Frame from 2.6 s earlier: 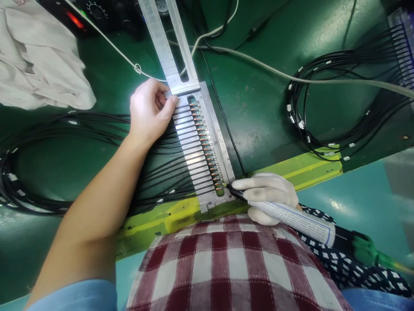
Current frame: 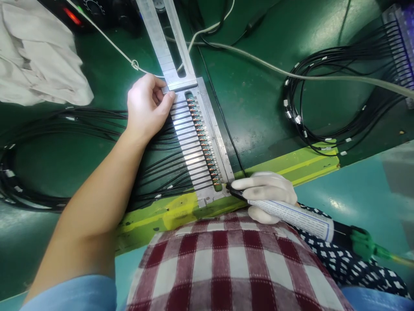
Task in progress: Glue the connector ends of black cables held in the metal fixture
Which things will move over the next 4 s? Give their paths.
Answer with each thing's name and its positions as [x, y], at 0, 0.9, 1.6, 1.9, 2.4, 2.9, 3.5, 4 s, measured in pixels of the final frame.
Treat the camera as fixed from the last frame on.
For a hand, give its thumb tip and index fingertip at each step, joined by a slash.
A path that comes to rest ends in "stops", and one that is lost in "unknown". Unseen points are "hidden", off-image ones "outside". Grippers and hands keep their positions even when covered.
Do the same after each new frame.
glue dispensing syringe: [298, 219] [299, 220] [299, 218] [298, 216] [300, 218] [321, 156] [372, 82] [412, 76]
left hand: [176, 97]/[167, 92] [173, 97]/[166, 89] [181, 94]/[164, 90] [178, 96]/[165, 90] [179, 95]/[165, 90] [176, 95]/[166, 85] outside outside
right hand: [245, 202]/[245, 197] [246, 204]/[245, 199] [245, 202]/[244, 195] [245, 198]/[244, 194] [247, 200]/[245, 197] [319, 159]/[297, 149] outside/[380, 50] outside

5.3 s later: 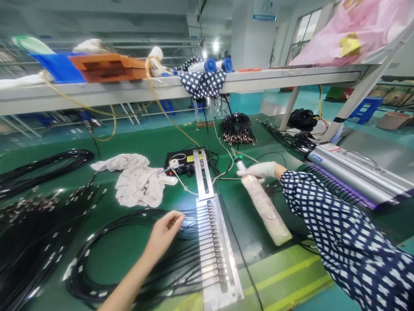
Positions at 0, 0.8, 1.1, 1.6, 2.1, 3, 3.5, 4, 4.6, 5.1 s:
glue dispensing syringe: [241, 168] [224, 162] [217, 160] stops
hinged metal fixture: [215, 249] [215, 249] [206, 240] [219, 243] [218, 244] [235, 223] [308, 184] [286, 161] [281, 158] [281, 158]
looped bundle of black cables: [126, 257] [126, 257] [126, 257] [126, 257] [126, 257] [198, 223] [234, 205] [239, 165] stops
silver UV curing lamp: [362, 173] [362, 173] [362, 173] [362, 173] [362, 173] [362, 173] [362, 173] [362, 173] [355, 173] [320, 163]
left hand: [185, 217]/[184, 221] [181, 211]/[181, 215] [180, 212]/[180, 215] [178, 244]/[180, 241] outside/[201, 300] unknown
right hand: [236, 173]/[246, 177] [188, 158]/[190, 153] [194, 138]/[199, 142] outside/[230, 297] [236, 298]/[228, 260] [258, 235]/[254, 237] [339, 194]/[329, 194] [295, 166]/[293, 166] [338, 154]/[343, 150] [318, 144]/[319, 143]

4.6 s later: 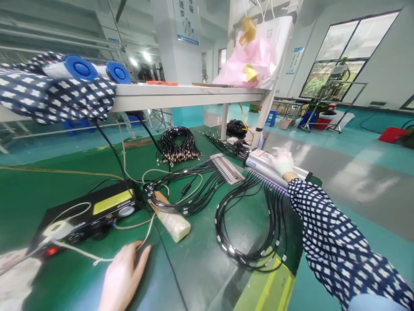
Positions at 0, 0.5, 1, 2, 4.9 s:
hinged metal fixture: [265, 181] [265, 181] [265, 181] [271, 185] outside
looped bundle of black cables: [249, 223] [249, 223] [249, 223] [247, 233] hidden
silver UV curing lamp: [277, 170] [251, 167] [239, 164] [225, 161] [225, 161]
left hand: [149, 249]/[142, 246] [151, 247]/[144, 246] [150, 248]/[145, 246] [253, 305]/[240, 256] unknown
right hand: [264, 157]/[266, 153] [250, 151]/[250, 149] unknown

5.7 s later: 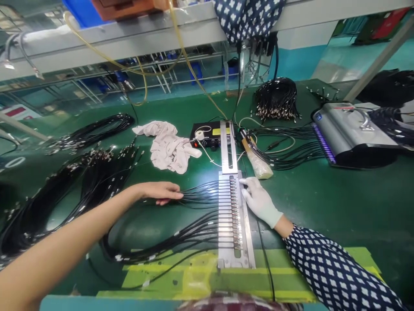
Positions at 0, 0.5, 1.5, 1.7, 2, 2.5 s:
looped bundle of black cables: [162, 225] [161, 230] [160, 224] [161, 228] [164, 220] [162, 211]
left hand: [182, 196]/[173, 200] [179, 192]/[167, 200] [189, 250]/[185, 249] [198, 255]/[192, 252] [204, 236]/[193, 254] [187, 223]/[172, 229]

